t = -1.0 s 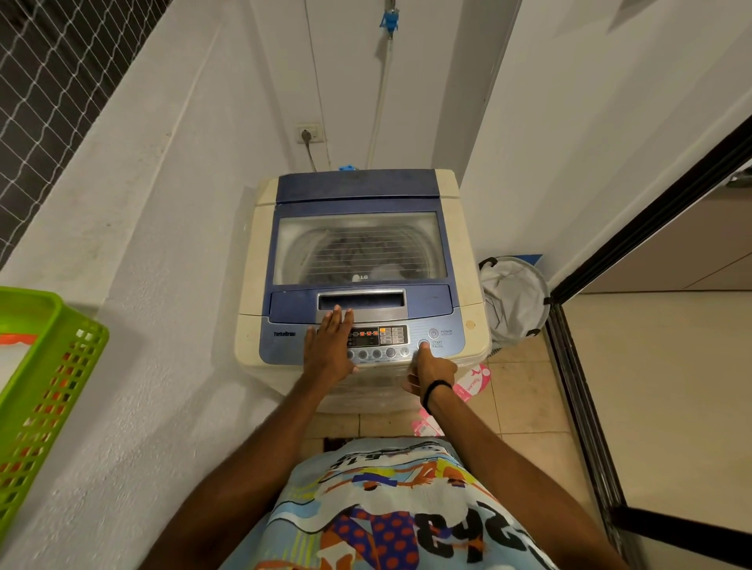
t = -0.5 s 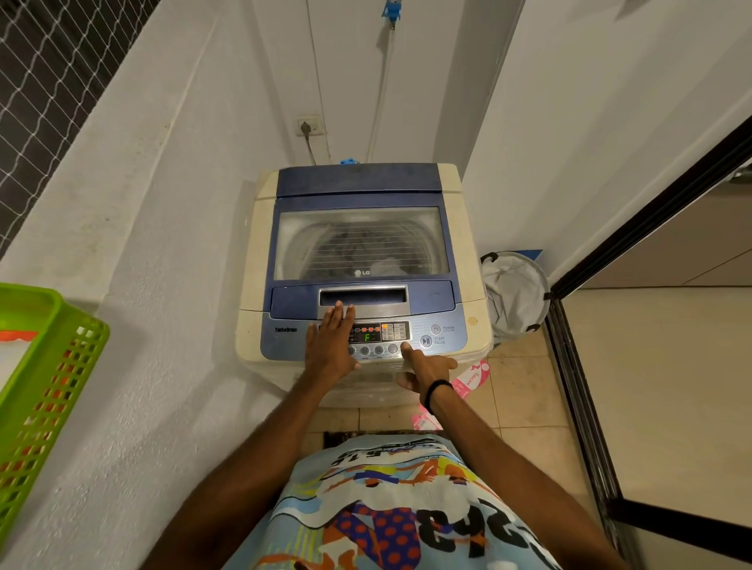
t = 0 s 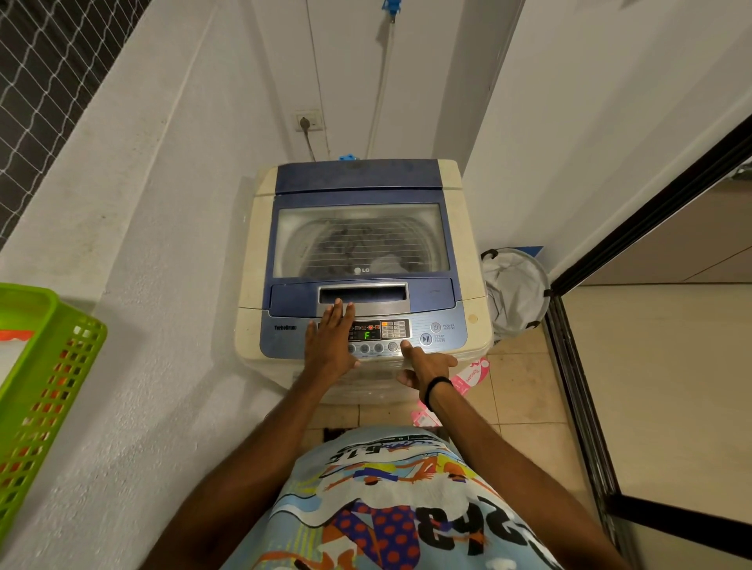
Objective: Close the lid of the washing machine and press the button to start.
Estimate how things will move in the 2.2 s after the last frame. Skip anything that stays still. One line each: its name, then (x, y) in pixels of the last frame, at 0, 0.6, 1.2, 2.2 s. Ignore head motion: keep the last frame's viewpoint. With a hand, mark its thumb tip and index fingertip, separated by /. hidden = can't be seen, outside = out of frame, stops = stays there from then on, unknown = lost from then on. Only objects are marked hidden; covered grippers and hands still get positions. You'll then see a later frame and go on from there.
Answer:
right hand: (402, 342)/(441, 354) (403, 343)/(440, 354) (403, 345)/(442, 357) (420, 340)/(427, 355)

